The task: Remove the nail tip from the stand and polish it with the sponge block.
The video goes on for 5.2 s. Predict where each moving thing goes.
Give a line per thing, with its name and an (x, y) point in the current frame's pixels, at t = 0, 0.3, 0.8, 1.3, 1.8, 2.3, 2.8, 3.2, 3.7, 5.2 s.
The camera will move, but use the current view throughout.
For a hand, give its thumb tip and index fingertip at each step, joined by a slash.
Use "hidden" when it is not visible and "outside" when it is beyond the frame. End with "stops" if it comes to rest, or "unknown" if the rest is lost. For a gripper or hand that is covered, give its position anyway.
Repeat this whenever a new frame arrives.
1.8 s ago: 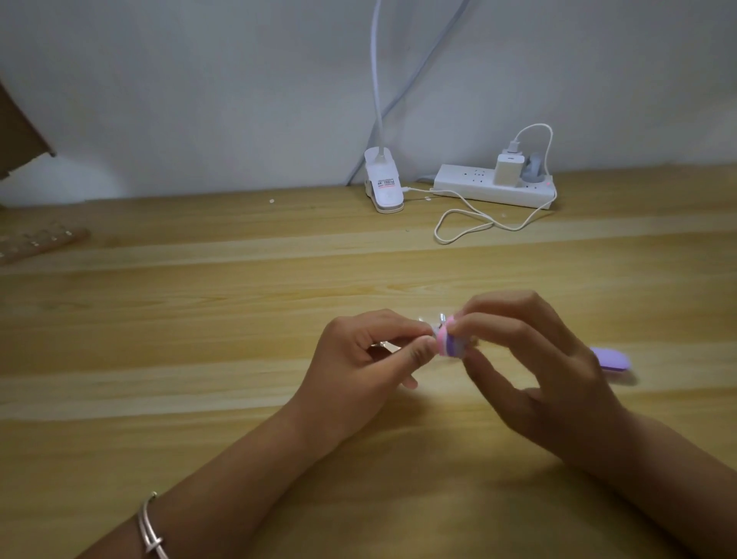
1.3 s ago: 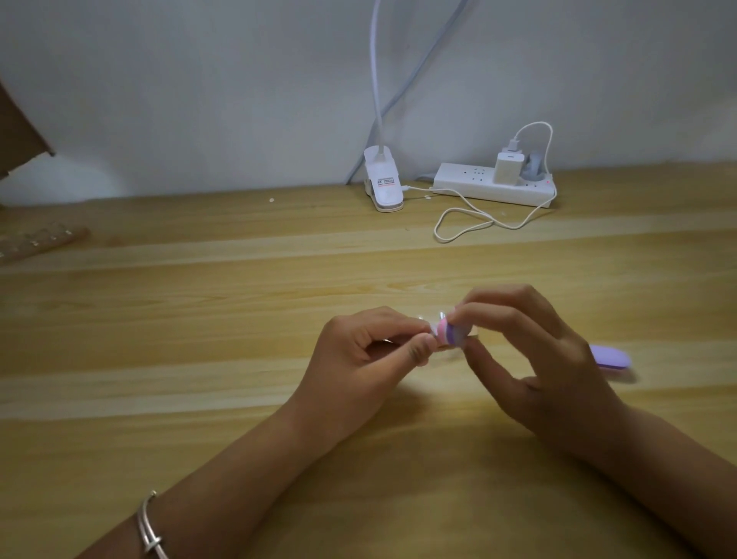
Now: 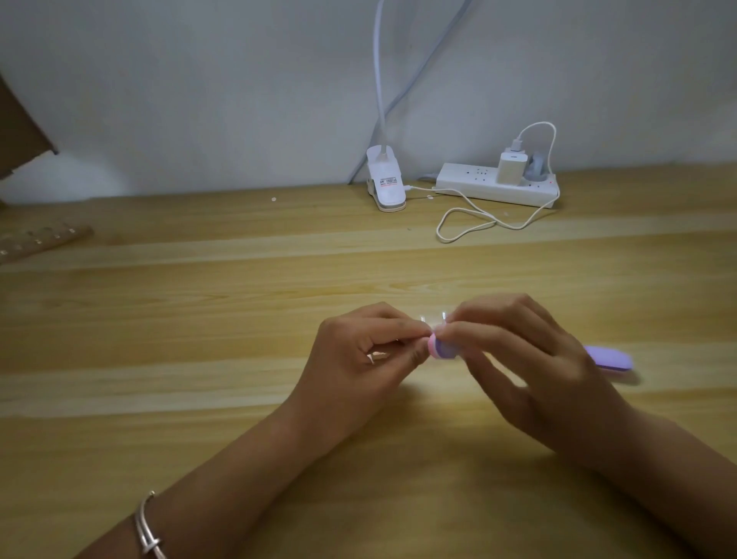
pink and purple sponge block: (444, 345) (437, 352) (457, 331) (437, 356) (458, 329) (436, 352) (456, 324) (447, 335) (447, 336) (460, 331)
left hand: (430, 343)/(436, 331) (429, 344)/(438, 330) (426, 337)/(433, 327) (427, 337)/(436, 327) (424, 336)/(432, 328) (427, 340)/(436, 329) (421, 334)/(430, 331) (428, 340)/(438, 332) (422, 338)/(435, 330) (434, 337)/(451, 344)
right hand: (468, 339)/(444, 327) (465, 338)/(440, 328) (476, 326)/(459, 314) (461, 342)/(440, 334) (479, 323)/(460, 313) (462, 338)/(439, 328) (483, 323)/(457, 308) (475, 328)/(451, 311) (467, 333)/(446, 320) (476, 325)/(456, 310)

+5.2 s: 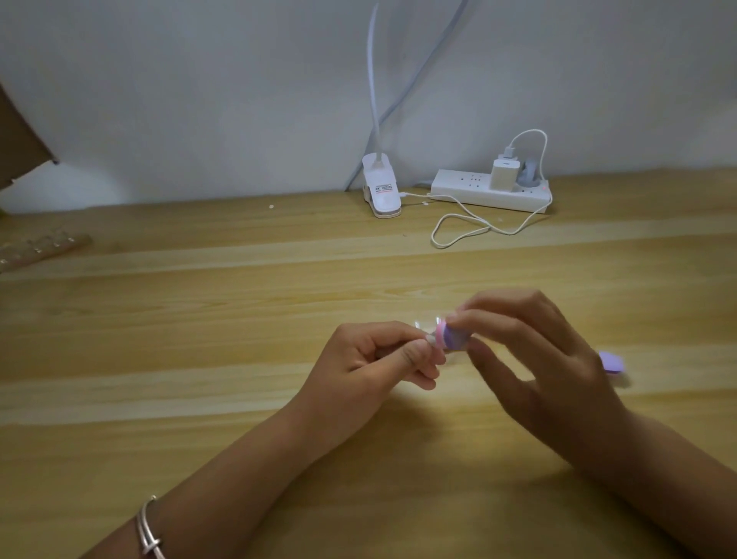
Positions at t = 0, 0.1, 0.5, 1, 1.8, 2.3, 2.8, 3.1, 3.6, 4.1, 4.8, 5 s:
pink and purple sponge block: (453, 335) (432, 362) (438, 349) (473, 310) (448, 332) (448, 333) (446, 334) (440, 337) (464, 316) (434, 343) (430, 348) (453, 330)
translucent nail tip on a peg: (431, 339) (429, 338) (423, 336) (404, 310) (407, 334) (399, 333) (384, 331) hidden hidden hidden hidden hidden
translucent nail tip on a peg: (417, 324) (417, 324) (417, 324) (417, 324) (417, 324) (417, 324) (417, 324) (410, 335) (438, 362) (435, 354) (431, 344) (429, 341)
left hand: (427, 341)/(444, 349) (427, 343)/(446, 354) (418, 341)/(433, 364) (396, 314)/(417, 333) (404, 343)/(409, 340) (406, 340)/(404, 332) (406, 342)/(405, 325) (410, 337)/(414, 333) (435, 368)/(442, 367) (423, 346)/(438, 334) (427, 349)/(441, 338) (422, 349)/(435, 344)
right hand: (468, 330)/(448, 315) (456, 349)/(435, 338) (462, 338)/(440, 330) (485, 309)/(474, 295) (466, 330)/(451, 315) (468, 330)/(452, 316) (463, 332)/(448, 318) (458, 335)/(443, 323) (476, 323)/(465, 301) (458, 336)/(437, 319) (452, 341)/(431, 329) (466, 329)/(450, 312)

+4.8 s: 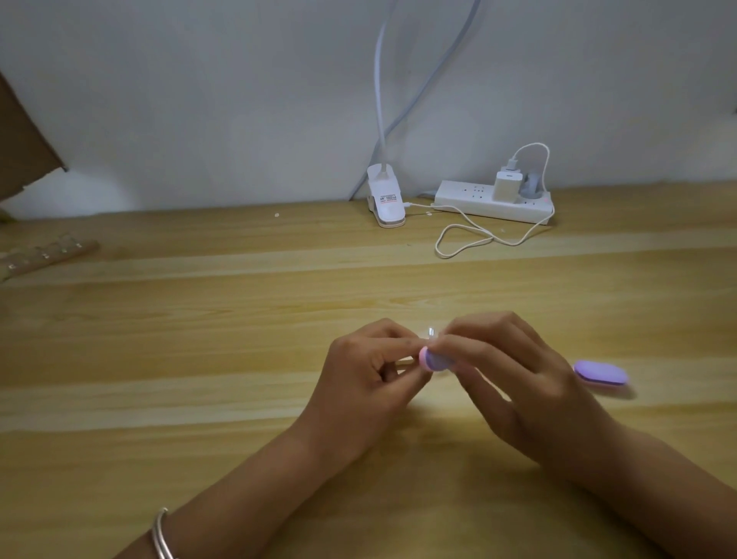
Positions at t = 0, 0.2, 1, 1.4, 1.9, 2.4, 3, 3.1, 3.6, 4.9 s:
pink and purple sponge block: (436, 358) (459, 340) (444, 354) (455, 340) (449, 351) (448, 349) (475, 332) (462, 344) (461, 342) (451, 356)
right hand: (458, 352)/(437, 339) (472, 340)/(456, 323) (461, 351)/(445, 344) (470, 340)/(456, 328) (472, 345)/(443, 332) (473, 345)/(445, 331) (485, 344)/(462, 324) (476, 351)/(450, 335) (456, 360)/(451, 321) (450, 373)/(452, 344)

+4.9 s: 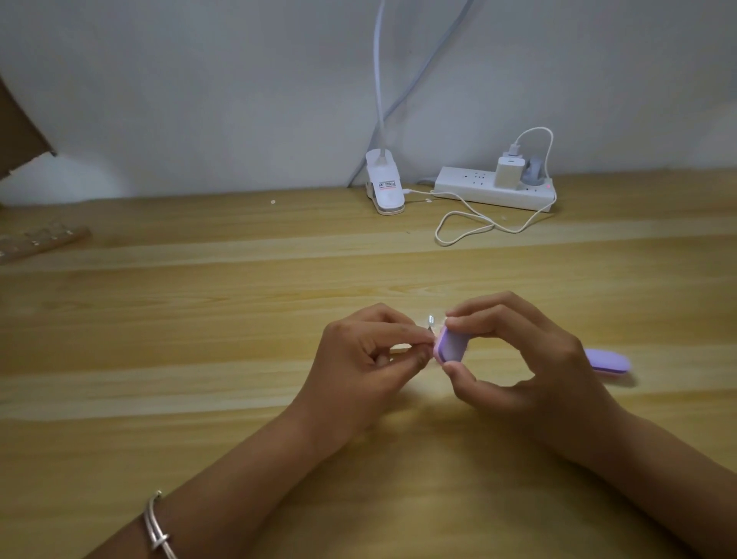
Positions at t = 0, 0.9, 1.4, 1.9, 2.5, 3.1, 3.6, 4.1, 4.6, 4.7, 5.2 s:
pink and purple sponge block: (451, 343) (449, 348) (455, 343) (451, 336) (456, 335) (458, 335) (456, 342) (448, 356) (467, 334) (457, 350) (464, 338)
left hand: (427, 350)/(440, 339) (427, 342)/(438, 336) (428, 339)/(439, 337) (428, 339)/(438, 340) (433, 347)/(442, 345) (435, 347)/(444, 347) (425, 343)/(445, 353) (424, 344)/(440, 365) (425, 340)/(440, 368) (429, 343)/(441, 372) (429, 343)/(438, 376)
right hand: (451, 361)/(453, 331) (448, 363)/(453, 331) (454, 356)/(460, 328) (453, 356)/(457, 324) (457, 349)/(463, 322) (463, 349)/(466, 322) (461, 354)/(461, 329) (453, 365)/(452, 339) (470, 346)/(472, 320) (461, 363)/(460, 329) (467, 351)/(467, 324)

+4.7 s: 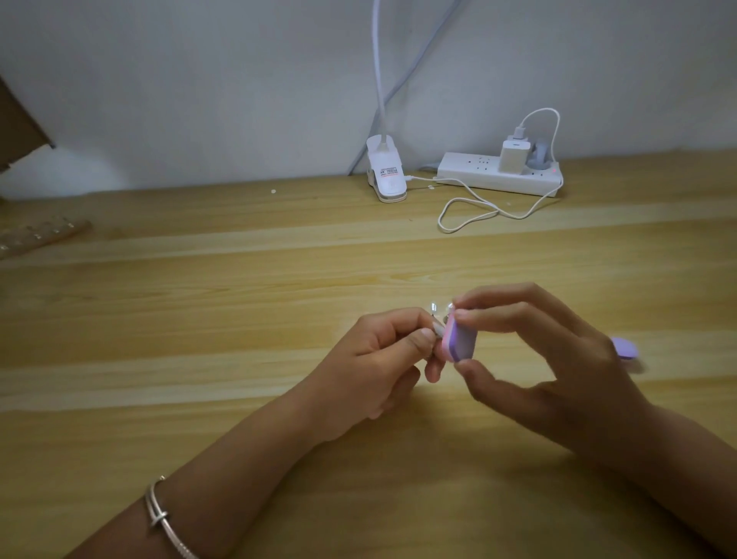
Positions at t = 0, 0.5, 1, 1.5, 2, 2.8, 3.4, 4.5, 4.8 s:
pink and purple sponge block: (459, 338) (467, 326) (451, 343) (487, 304) (481, 374) (516, 328) (517, 335) (474, 331) (461, 341)
translucent nail tip on a peg: (439, 330) (443, 335) (438, 352) (433, 370) (433, 370) (443, 330) (451, 354) (447, 343) hidden
left hand: (431, 330)/(444, 360) (432, 331)/(441, 364) (442, 329)/(454, 365) (423, 317)/(440, 347) (414, 309)/(428, 318) (433, 329)/(446, 327) (440, 348)/(452, 354) (431, 345)/(439, 346) (430, 339)/(437, 342)
right hand: (464, 350)/(463, 316) (470, 338)/(471, 311) (454, 351)/(455, 320) (482, 316)/(485, 287) (446, 371)/(446, 365) (452, 330)/(453, 342) (459, 351)/(453, 363) (459, 347)/(453, 321) (469, 351)/(443, 325)

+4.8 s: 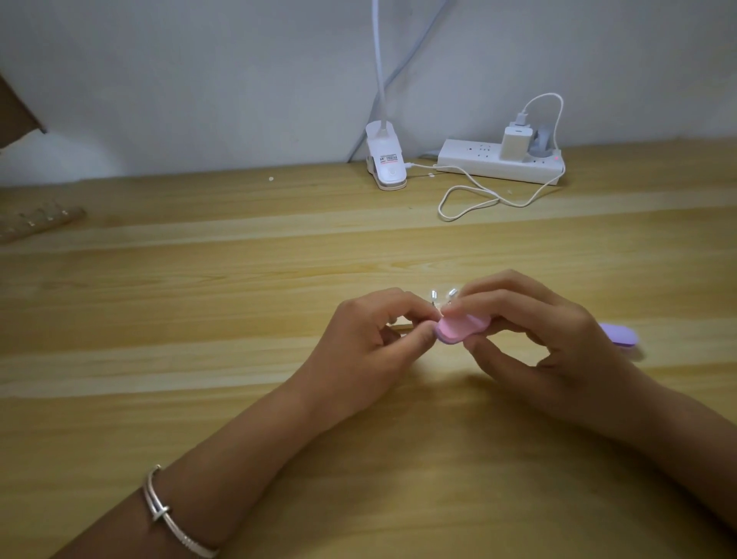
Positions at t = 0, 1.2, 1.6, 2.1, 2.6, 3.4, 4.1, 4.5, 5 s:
pink and purple sponge block: (462, 327) (453, 331) (449, 329) (480, 290) (448, 335) (456, 323) (456, 317) (462, 305) (447, 326)
left hand: (430, 327)/(437, 329) (436, 329)/(449, 316) (436, 327)/(451, 314) (437, 324)/(447, 333) (435, 322)/(453, 328) (429, 318)/(449, 335) (434, 319)/(452, 339) (430, 325)/(445, 341) (435, 315)/(451, 343)
right hand: (470, 338)/(444, 311) (461, 336)/(450, 311) (460, 331)/(445, 311) (493, 296)/(481, 274) (467, 326)/(445, 311) (477, 314)/(455, 304) (479, 312)/(456, 297) (483, 307)/(462, 288) (472, 320)/(446, 302)

